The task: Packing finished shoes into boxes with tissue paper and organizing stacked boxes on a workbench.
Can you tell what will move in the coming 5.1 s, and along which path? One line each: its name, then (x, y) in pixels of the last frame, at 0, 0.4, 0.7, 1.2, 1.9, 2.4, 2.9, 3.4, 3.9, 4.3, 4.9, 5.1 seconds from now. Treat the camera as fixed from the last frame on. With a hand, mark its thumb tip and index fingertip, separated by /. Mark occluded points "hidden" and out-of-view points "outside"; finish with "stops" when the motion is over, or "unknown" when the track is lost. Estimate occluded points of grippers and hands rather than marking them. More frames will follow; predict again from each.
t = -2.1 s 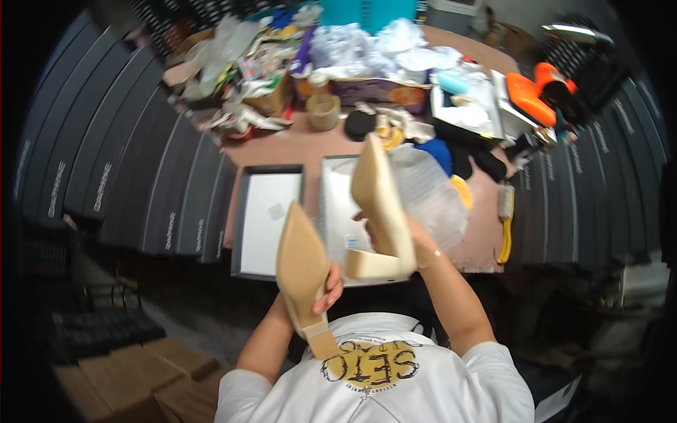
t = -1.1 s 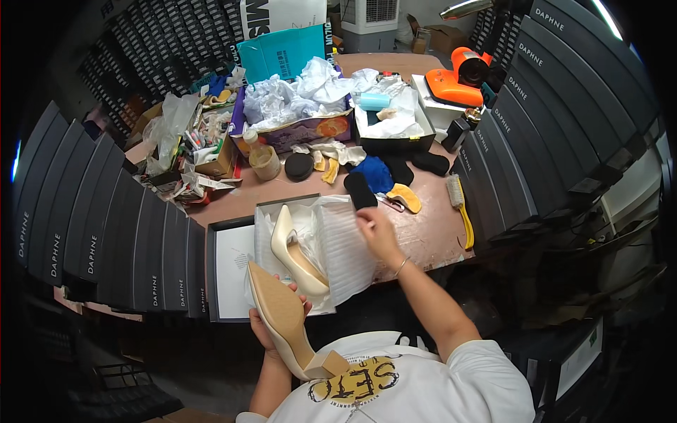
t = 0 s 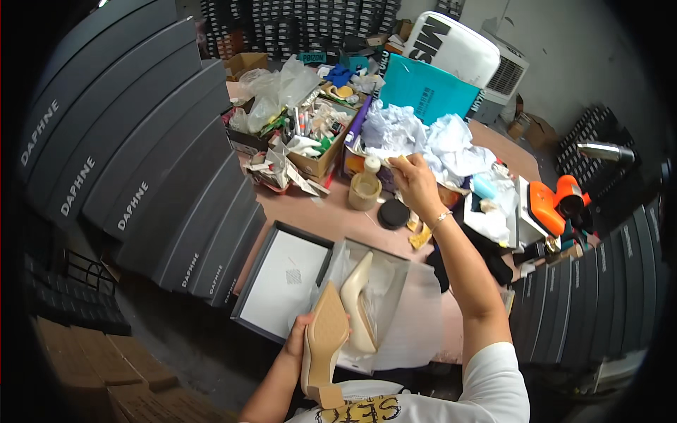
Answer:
cream high-heeled shoe: (325, 344) (323, 332) (315, 337) (298, 348) (310, 368) (302, 365) (283, 277) (285, 286) stops
cream high-heeled shoe: (358, 304) (358, 304) (358, 304) (358, 304) (358, 304) (358, 304) (350, 290) (360, 301) (305, 378) (317, 386) (301, 376) (300, 374)
small yellow and white wiping cloth: (400, 162) (371, 171) (432, 201) (377, 168) (339, 286) (307, 377) (364, 335) (384, 344) (384, 346) (326, 312) (310, 365) (305, 381)
small clear plastic bottle: (368, 179) (365, 178) (409, 169) (364, 180) stops
left hand: (310, 314)/(341, 310) (311, 293)/(340, 294) (301, 305)/(332, 303) (274, 316)/(305, 306) (295, 351)/(317, 331) (284, 339)/(319, 338) (293, 265)/(276, 228) (286, 288)/(327, 290) (260, 362)/(325, 341) (289, 359)/(331, 355) (270, 354)/(316, 349) (265, 348)/(307, 341)
right hand: (397, 174)/(394, 165) (365, 177)/(369, 160) (438, 183)/(440, 183) (373, 177)/(373, 171) (316, 364)/(317, 358) (324, 378)/(323, 375) (344, 320)/(356, 302) (355, 341)/(347, 339) (370, 347)/(367, 343) (324, 340)/(330, 336) (307, 363)/(309, 359) (318, 386)/(320, 379)

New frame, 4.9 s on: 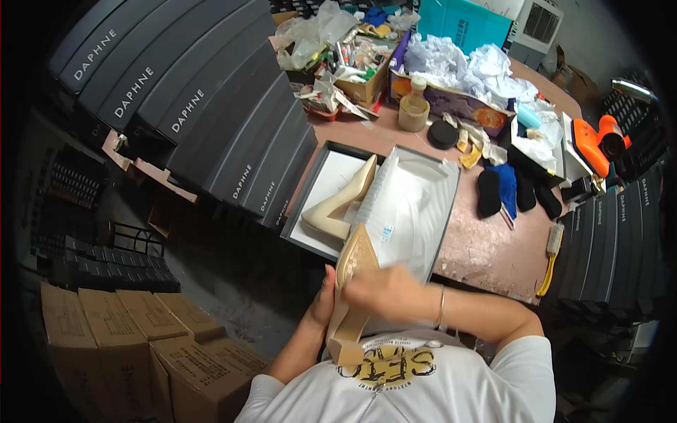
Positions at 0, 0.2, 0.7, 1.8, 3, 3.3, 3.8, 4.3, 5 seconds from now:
cream high-heeled shoe: (341, 202) (341, 202) (341, 202) (312, 168) (321, 175) (351, 190) stops
cream high-heeled shoe: (352, 291) (351, 291) (350, 296) (441, 215) (465, 214) (478, 225) stops
small yellow and white wiping cloth: (362, 284) (355, 302) hidden (452, 156) stops
white shoe dust bag: hidden hidden hidden hidden (412, 188) (426, 212) (386, 172) (426, 151) (399, 193)
left hand: (321, 266)/(369, 264) (316, 263)/(360, 259) (313, 261)/(360, 262) (311, 195)/(308, 184) (358, 206)/(357, 176) (411, 244)/(414, 231) (362, 148)/(362, 141) (381, 255)/(374, 192) (348, 215)/(355, 206)
right hand: (359, 275)/(362, 270) (370, 303)/(372, 293) (365, 286)/(364, 278) (459, 249)/(421, 229) (437, 242)/(454, 201) (456, 231)/(452, 200) (410, 226)/(414, 206) (421, 181)/(408, 178) (430, 234)/(433, 203)

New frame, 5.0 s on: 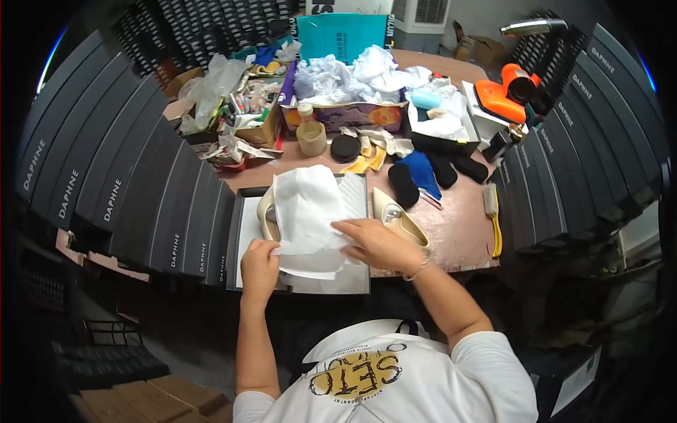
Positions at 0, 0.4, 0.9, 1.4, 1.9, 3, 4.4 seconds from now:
cream high-heeled shoe: (399, 220) (423, 233) (361, 239) (331, 236) (339, 225) (443, 208) (328, 229)
white shoe dust bag: (310, 217) (304, 215) (311, 201) (314, 229) (326, 224) (435, 222) (329, 244)
white shoe dust bag: hidden hidden hidden hidden hidden (316, 204) (234, 155)
white ribbed wrapping sheet: (347, 227) (347, 227) (347, 227) hidden hidden (345, 235) (359, 217)
left hand: (275, 251)/(278, 241) (295, 213)/(293, 212) (307, 224)/(306, 217) (348, 271)/(352, 255) (362, 294)/(367, 283) (340, 217)/(325, 202) (213, 174)/(212, 170)
right hand: (352, 244)/(345, 215) (448, 266)/(440, 242) (397, 235)/(375, 238) (380, 246)/(350, 238) (360, 264)/(353, 242) (467, 226)/(445, 203) (329, 246)/(345, 218)

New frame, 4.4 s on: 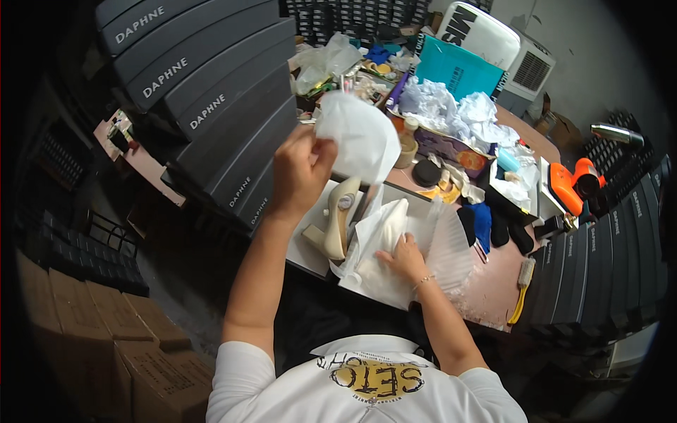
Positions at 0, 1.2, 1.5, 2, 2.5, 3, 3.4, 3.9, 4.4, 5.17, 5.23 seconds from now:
cream high-heeled shoe: (337, 219) (401, 263) (380, 257) (369, 256) (383, 234) (393, 241) (398, 231) (334, 231) (495, 270) (512, 260) (512, 260)
white shoe dust bag: (379, 252) (392, 234) (392, 234) (392, 234) (392, 234) (392, 234) (392, 234) (392, 234) (392, 234) hidden hidden
white shoe dust bag: (358, 135) (353, 186) (337, 222) (321, 206) (377, 221) (383, 241) (385, 238) (335, 234) (492, 276) (511, 263) (511, 263)
white ribbed wrapping sheet: (450, 249) (450, 249) (450, 249) (450, 249) (450, 249) (450, 249) (450, 249) (450, 249) (450, 249) (375, 216) (413, 233)
left hand: (329, 142)/(327, 138) (341, 196)/(341, 185) (302, 245)/(303, 229) (332, 221)/(332, 212) (376, 286)/(380, 277) (391, 312)/(398, 306) (322, 296)/(318, 259) (320, 279)/(291, 224) (386, 318)/(388, 312) (370, 275)/(370, 261) (394, 290)/(397, 270)
right hand: (377, 254)/(400, 234) (445, 287)/(434, 265) (410, 255)/(398, 248) (424, 262)/(395, 255) (383, 260)/(385, 239) (388, 262)/(392, 234) (372, 269)/(383, 237) (418, 276)/(410, 243) (503, 283)/(523, 260) (374, 263)/(381, 238) (375, 264)/(377, 244)

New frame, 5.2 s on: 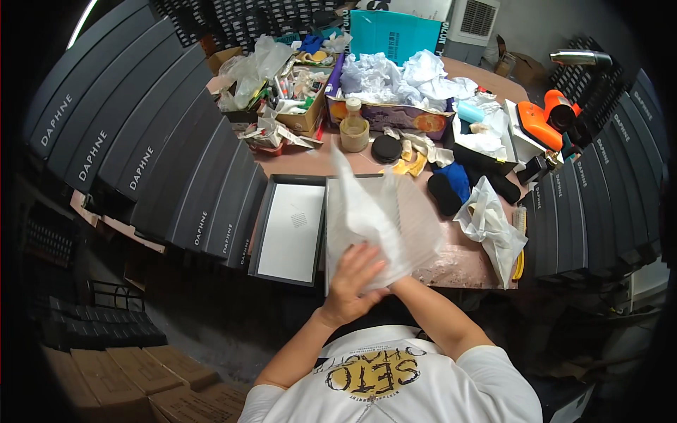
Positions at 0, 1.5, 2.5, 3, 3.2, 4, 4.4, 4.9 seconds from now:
cream high-heeled shoe: (491, 227) (357, 215) (365, 223) hidden hidden hidden hidden hidden
white shoe dust bag: (491, 229) (357, 215) (365, 223) hidden hidden hidden hidden hidden
white ribbed wrapping sheet: (365, 224) (399, 235) (355, 249) hidden hidden hidden hidden hidden
gray DAPHNE shoebox lid: (289, 229) (289, 229) (282, 174) (347, 226) (340, 233) (335, 232) (339, 236) (335, 247)
gray shoebox base: (363, 234) (363, 234) (363, 234) (351, 237) (344, 241) (336, 242) (340, 244) (335, 253)
yellow-handled brush: (520, 243) (520, 243) (520, 243) (520, 243) (520, 243) (520, 243) (514, 232) (454, 203)
blue cloth: (456, 180) (456, 180) (456, 180) (456, 180) (456, 180) (456, 180) (456, 180) (443, 172)
left hand: (369, 283)/(367, 263) (352, 211)/(347, 203) (282, 242)/(296, 239) (321, 249)/(310, 235) (308, 254)/(303, 245) (307, 257)/(318, 259) (311, 265)/(320, 263) (309, 272)/(318, 269)
right hand: (354, 257)/(349, 237) (370, 243)/(371, 220) (375, 228)/(367, 212) (377, 226)/(381, 232) (373, 230)/(375, 234) (409, 233)/(412, 228) (504, 259)/(513, 251) (450, 232)/(453, 229)

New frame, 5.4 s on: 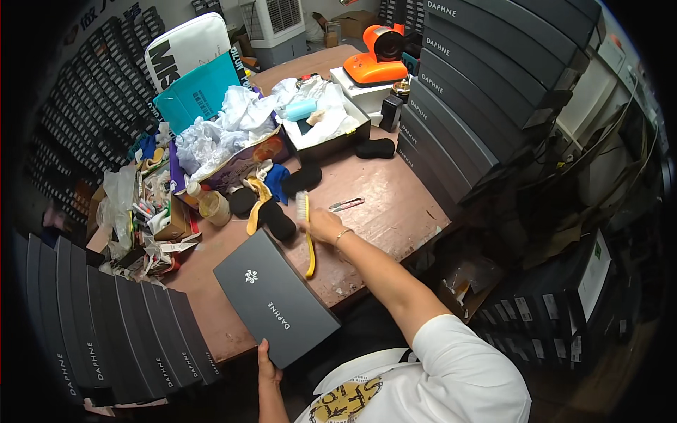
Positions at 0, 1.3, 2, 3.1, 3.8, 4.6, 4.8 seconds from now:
gray DAPHNE shoebox lid: (275, 297) (367, 213) (410, 210) stops
gray shoebox base: (278, 304) (371, 222) (408, 221) stops
yellow-handled brush: (308, 233) (322, 257) stops
gray shoebox with white logo: (529, 3) (529, 3) outside (410, 158) (385, 172) (395, 176) (411, 177)
small red utility knife: (347, 204) hidden (343, 206) hidden hidden hidden (376, 215)
left hand: (262, 339)/(274, 330) (347, 250)/(347, 240) (329, 209)/(330, 205) (357, 152)/(370, 156) (376, 169)/(359, 149) (398, 171)/(388, 147) (445, 189)/(449, 173)
right hand: (307, 219)/(314, 211) (436, 227)/(432, 194) unknown

